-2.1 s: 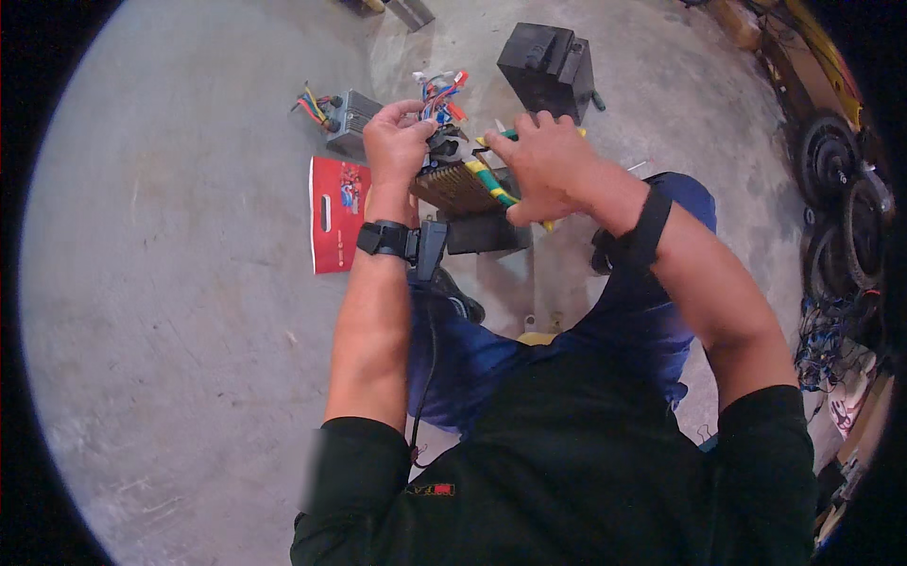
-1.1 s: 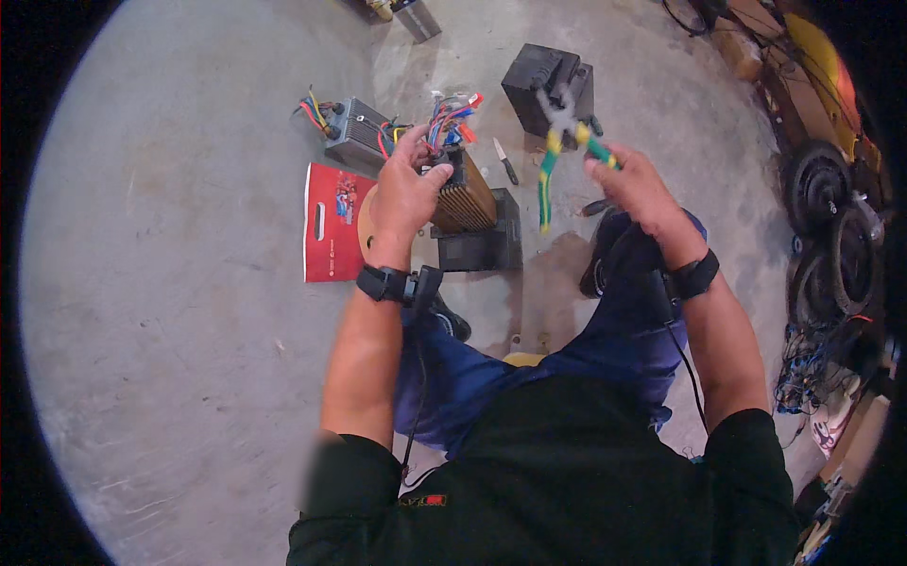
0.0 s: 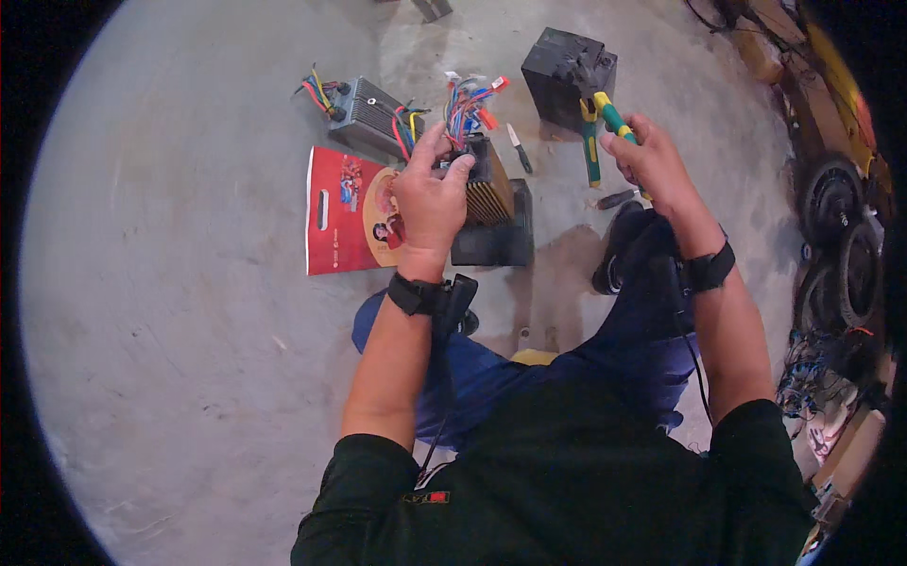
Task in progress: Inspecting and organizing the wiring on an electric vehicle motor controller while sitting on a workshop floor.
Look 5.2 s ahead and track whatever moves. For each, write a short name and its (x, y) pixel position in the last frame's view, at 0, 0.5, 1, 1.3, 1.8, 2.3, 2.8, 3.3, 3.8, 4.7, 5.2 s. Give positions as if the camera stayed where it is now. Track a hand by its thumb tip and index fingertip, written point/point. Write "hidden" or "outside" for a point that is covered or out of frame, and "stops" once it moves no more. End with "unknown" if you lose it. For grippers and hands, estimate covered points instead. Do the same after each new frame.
green and yellow pliers: (598, 113) (597, 111) (597, 109) (600, 108) (600, 108) (599, 109) (598, 109) (597, 110) (596, 111) (595, 111) (576, 145)
left hand: (468, 159)/(441, 124) (461, 161)/(436, 121) (448, 161)/(428, 118) (450, 160)/(426, 118) (454, 160)/(426, 123) (457, 162)/(433, 123) (463, 163)/(436, 119) (468, 169)/(440, 117) (464, 164)/(441, 119) stops
right hand: (602, 136)/(605, 131) (600, 139)/(602, 129) (600, 141)/(600, 129) (599, 143)/(599, 125) (599, 142)/(600, 127) (601, 143)/(601, 128) (600, 144)/(600, 137) (599, 145)/(599, 134) (597, 146)/(598, 129) (599, 147)/(599, 128) (594, 171)/(589, 161)

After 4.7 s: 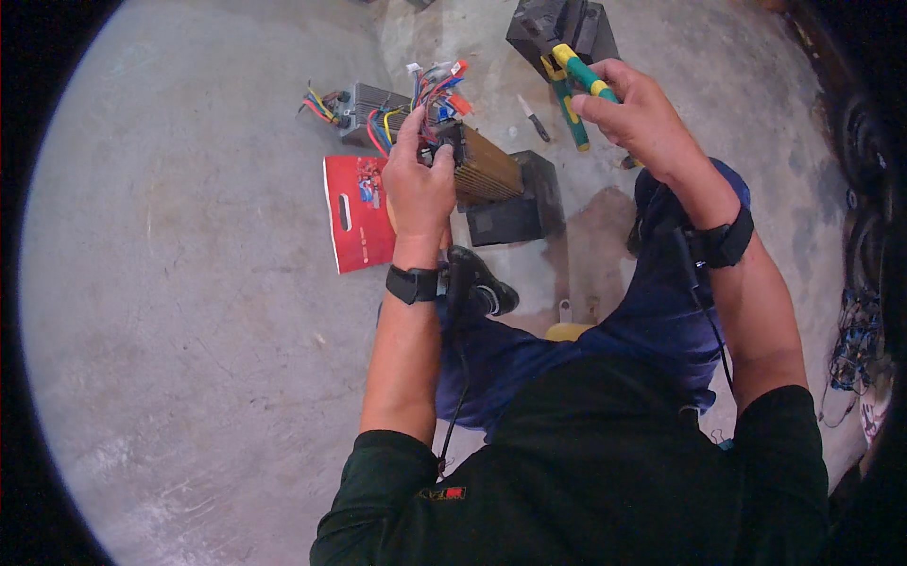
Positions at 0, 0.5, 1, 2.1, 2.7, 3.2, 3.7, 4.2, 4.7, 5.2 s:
green and yellow pliers: (564, 67) (550, 106) (539, 147) (537, 167) (528, 151) (518, 150) (513, 134) (511, 130) (512, 127) (526, 119)
left hand: (451, 145)/(421, 107) (450, 149)/(424, 110) (449, 145)/(427, 106) (449, 146)/(433, 103) (433, 158)/(415, 120) (440, 159)/(421, 119) (455, 156)/(427, 116) (468, 152)/(437, 106) stops
right hand: (574, 103)/(576, 83) (572, 129)/(571, 120) (569, 171)/(561, 160) (566, 180)/(564, 177) (562, 182)/(548, 169) (552, 201)/(542, 172) (548, 187)/(530, 155) (553, 184)/(530, 138) (570, 175)/(523, 80) (602, 162)/(518, 77)

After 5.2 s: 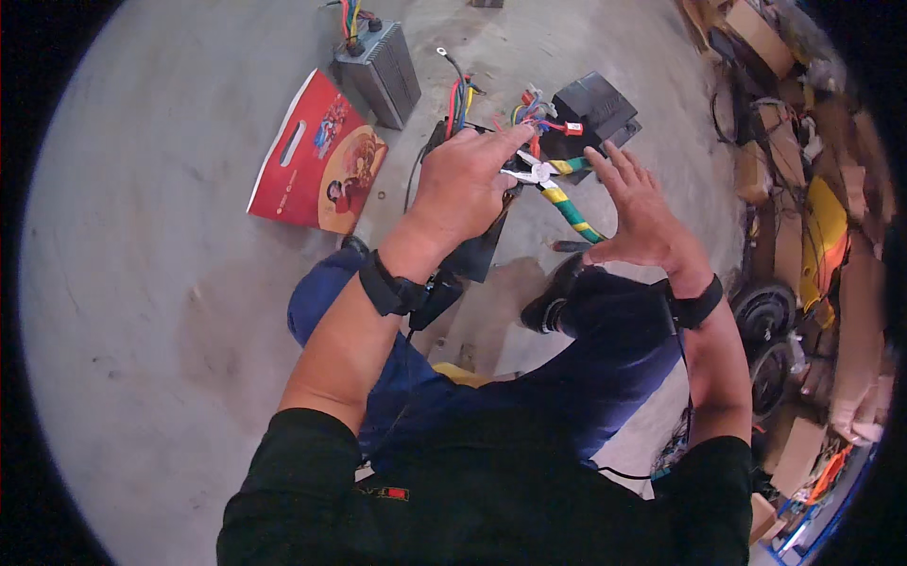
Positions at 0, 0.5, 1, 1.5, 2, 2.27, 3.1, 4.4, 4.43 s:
green and yellow pliers: (561, 183) (563, 185) (558, 191) (560, 203) (603, 212) (594, 231) (577, 168) (558, 196) (559, 196)
black and gold finned motor controller with wires: (502, 201) (505, 195) (478, 182) stops
left hand: (511, 179)/(532, 127) (512, 175)/(521, 120) (488, 117)/(469, 127) (490, 111)/(473, 128) (494, 113)/(471, 128) (497, 112)/(469, 125) stops
right hand: (595, 253)/(589, 149) (598, 250)/(582, 153) (592, 264)/(583, 164) (567, 266)/(584, 186) (620, 213)/(625, 213) (625, 261)/(625, 255) (597, 225)/(604, 217) (547, 270)/(559, 241) (542, 271)/(555, 242)

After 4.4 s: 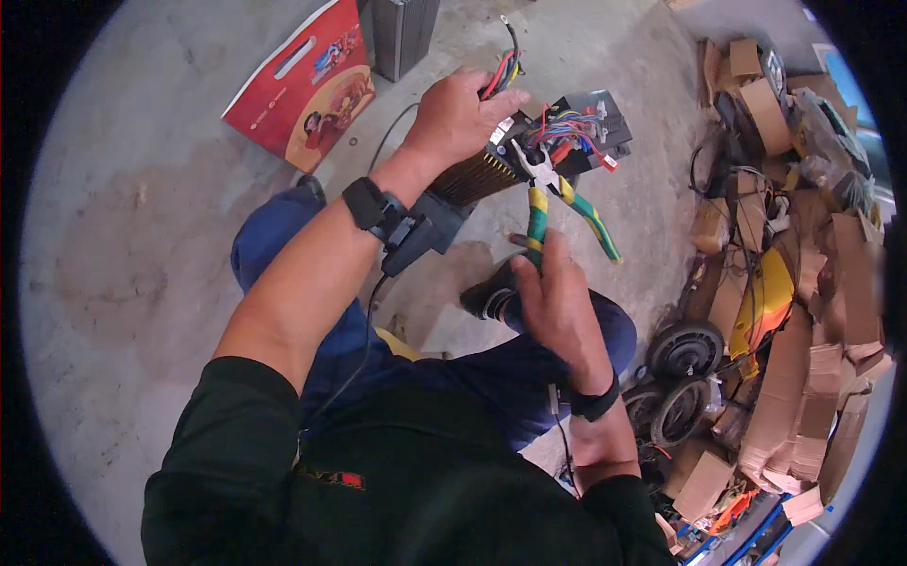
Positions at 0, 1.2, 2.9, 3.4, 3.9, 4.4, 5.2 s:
green and yellow pliers: (554, 198) (553, 189) (538, 199) (533, 193) (523, 199) (500, 198) (501, 197)
black and gold finned motor controller with wires: (483, 163) (489, 156) (484, 155) (486, 153) (481, 155) (477, 154) (473, 147)
left hand: (527, 99)/(488, 97) (519, 159)/(491, 93) (514, 144)/(486, 95) (511, 141)/(481, 94) (507, 141)/(479, 96) (504, 134)/(484, 94) (509, 141)/(480, 97)
right hand: (517, 263)/(536, 239) (547, 256)/(612, 179) (540, 228)/(555, 190) (553, 204)/(563, 202) (547, 229)/(551, 216) (513, 244)/(515, 224) (523, 243)/(519, 221)

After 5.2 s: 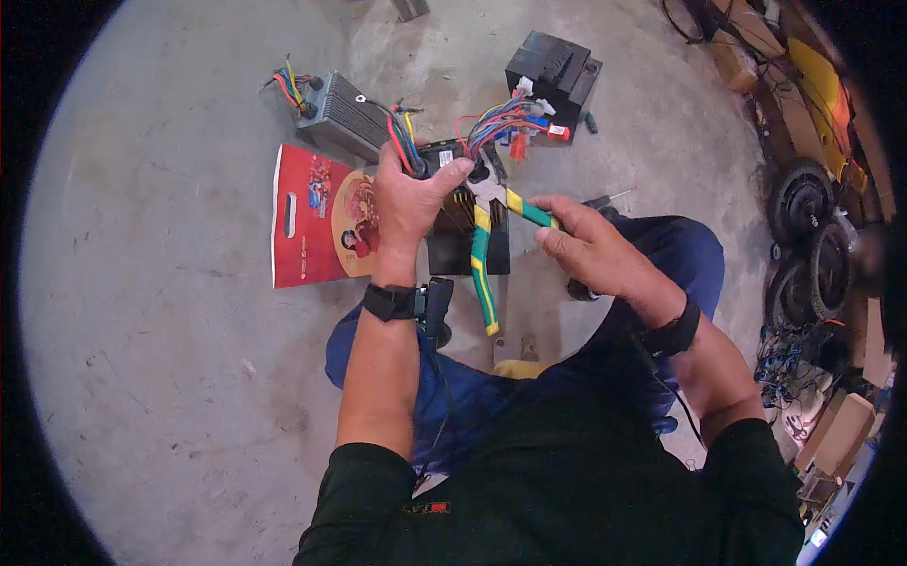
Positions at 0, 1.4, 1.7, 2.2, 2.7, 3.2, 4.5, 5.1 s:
green and yellow pliers: (499, 212) (540, 168) (532, 172) (527, 183) (513, 199) (522, 208) (564, 54) (544, 51)
black and gold finned motor controller with wires: (452, 188) (465, 184) (464, 184) (466, 184) (461, 183) (466, 185) (469, 179) (468, 169)
left hand: (470, 163)/(427, 146) (483, 189)/(427, 150) (474, 168)/(425, 147) (472, 166)/(426, 148) (474, 162)/(427, 145) (480, 167)/(429, 149) (479, 182)/(432, 158) (466, 167)/(430, 144)
right hand: (541, 237)/(532, 217) (559, 152)/(556, 142) (554, 162)/(554, 154) (554, 174)/(563, 171) (552, 212)/(549, 196) (561, 222)/(553, 208) (584, 60)/(588, 71) (571, 37)/(571, 38)

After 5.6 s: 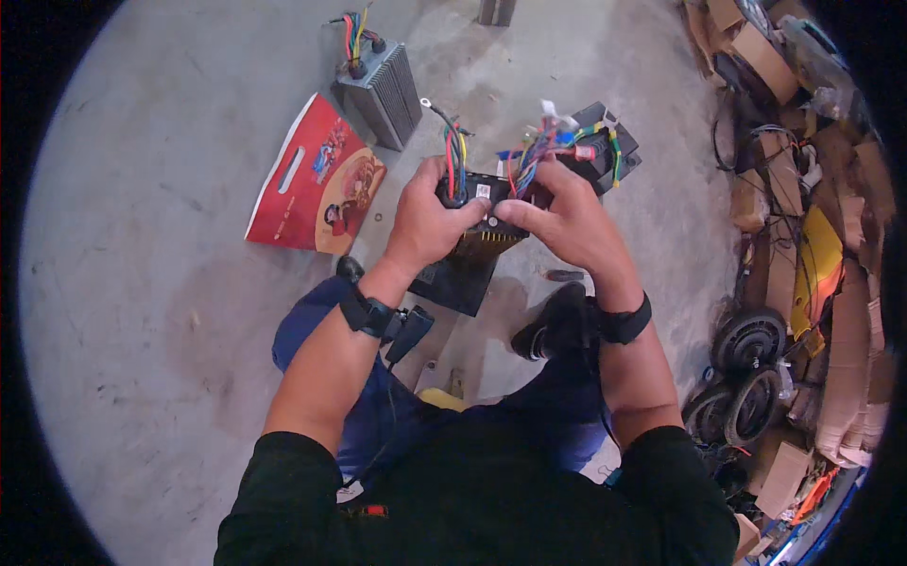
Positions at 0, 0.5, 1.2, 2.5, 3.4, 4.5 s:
black and gold finned motor controller with wires: (485, 212) (489, 221) (486, 252) (472, 233) stops
left hand: (484, 202)/(462, 173) (484, 204)/(462, 173) (479, 227)/(469, 182) (461, 186)/(465, 166) (462, 168)/(453, 152) (473, 189)/(455, 177)
right hand: (512, 199)/(527, 196) (498, 159)/(491, 132) (535, 177)/(489, 161) (509, 165)/(489, 162) (503, 163)/(480, 160) (500, 167)/(481, 168)

